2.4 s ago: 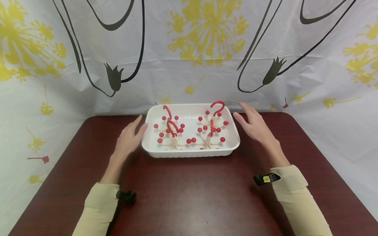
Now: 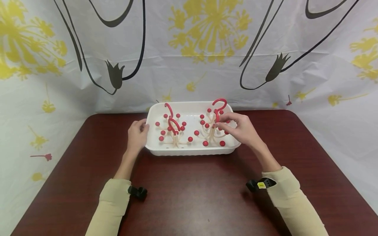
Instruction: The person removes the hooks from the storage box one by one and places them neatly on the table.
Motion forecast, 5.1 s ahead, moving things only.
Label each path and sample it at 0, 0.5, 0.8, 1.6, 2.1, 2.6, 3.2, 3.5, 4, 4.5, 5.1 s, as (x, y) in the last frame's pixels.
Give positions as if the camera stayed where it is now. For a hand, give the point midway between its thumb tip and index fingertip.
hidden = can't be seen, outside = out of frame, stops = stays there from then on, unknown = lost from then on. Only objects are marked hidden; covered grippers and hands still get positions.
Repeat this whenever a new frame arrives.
red and beige multi-prong hook: (213, 130) (219, 123) (226, 121) (249, 111) (257, 109) (255, 112) (252, 115) stops
right hand: (221, 125) (229, 117) (237, 114) (262, 103) (270, 99) (268, 102) (265, 104) (264, 103) (264, 101) (262, 96) (253, 96)

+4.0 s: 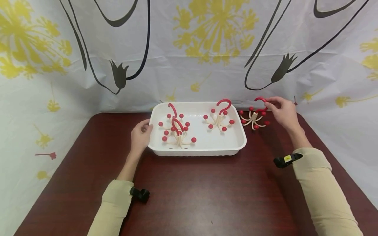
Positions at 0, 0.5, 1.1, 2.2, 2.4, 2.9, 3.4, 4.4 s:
red and beige multi-prong hook: (220, 117) (220, 117) (220, 117) (220, 118) (219, 117) (220, 118) (222, 113) (241, 102)
right hand: (269, 102) (267, 97) (258, 96) (232, 101) (230, 102) (231, 103) (234, 97) (258, 82)

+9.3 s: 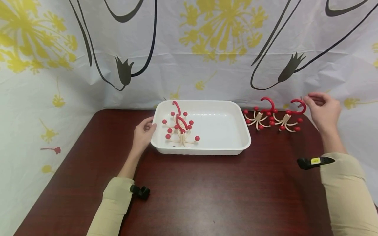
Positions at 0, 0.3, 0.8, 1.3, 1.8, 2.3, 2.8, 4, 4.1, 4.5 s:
right hand: (310, 95) (305, 90) (290, 85) (267, 85) (245, 89) (224, 96) (206, 106) (186, 125) (186, 124) (189, 120)

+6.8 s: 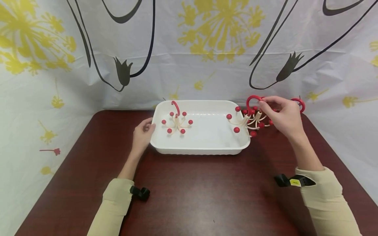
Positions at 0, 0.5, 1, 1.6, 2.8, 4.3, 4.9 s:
red and beige multi-prong hook: (246, 119) (264, 121) (282, 123) (296, 126) (304, 134) stops
right hand: (263, 103) (283, 105) (300, 108) (317, 111) (323, 120) (326, 121) (336, 111)

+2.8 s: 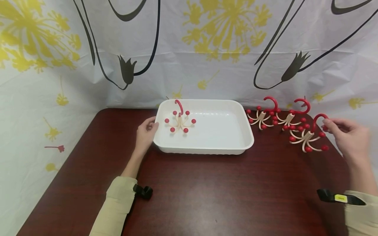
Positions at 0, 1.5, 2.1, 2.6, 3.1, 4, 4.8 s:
right hand: (329, 121) (332, 122) (343, 112) (327, 107) (302, 105) (257, 100) (222, 102)

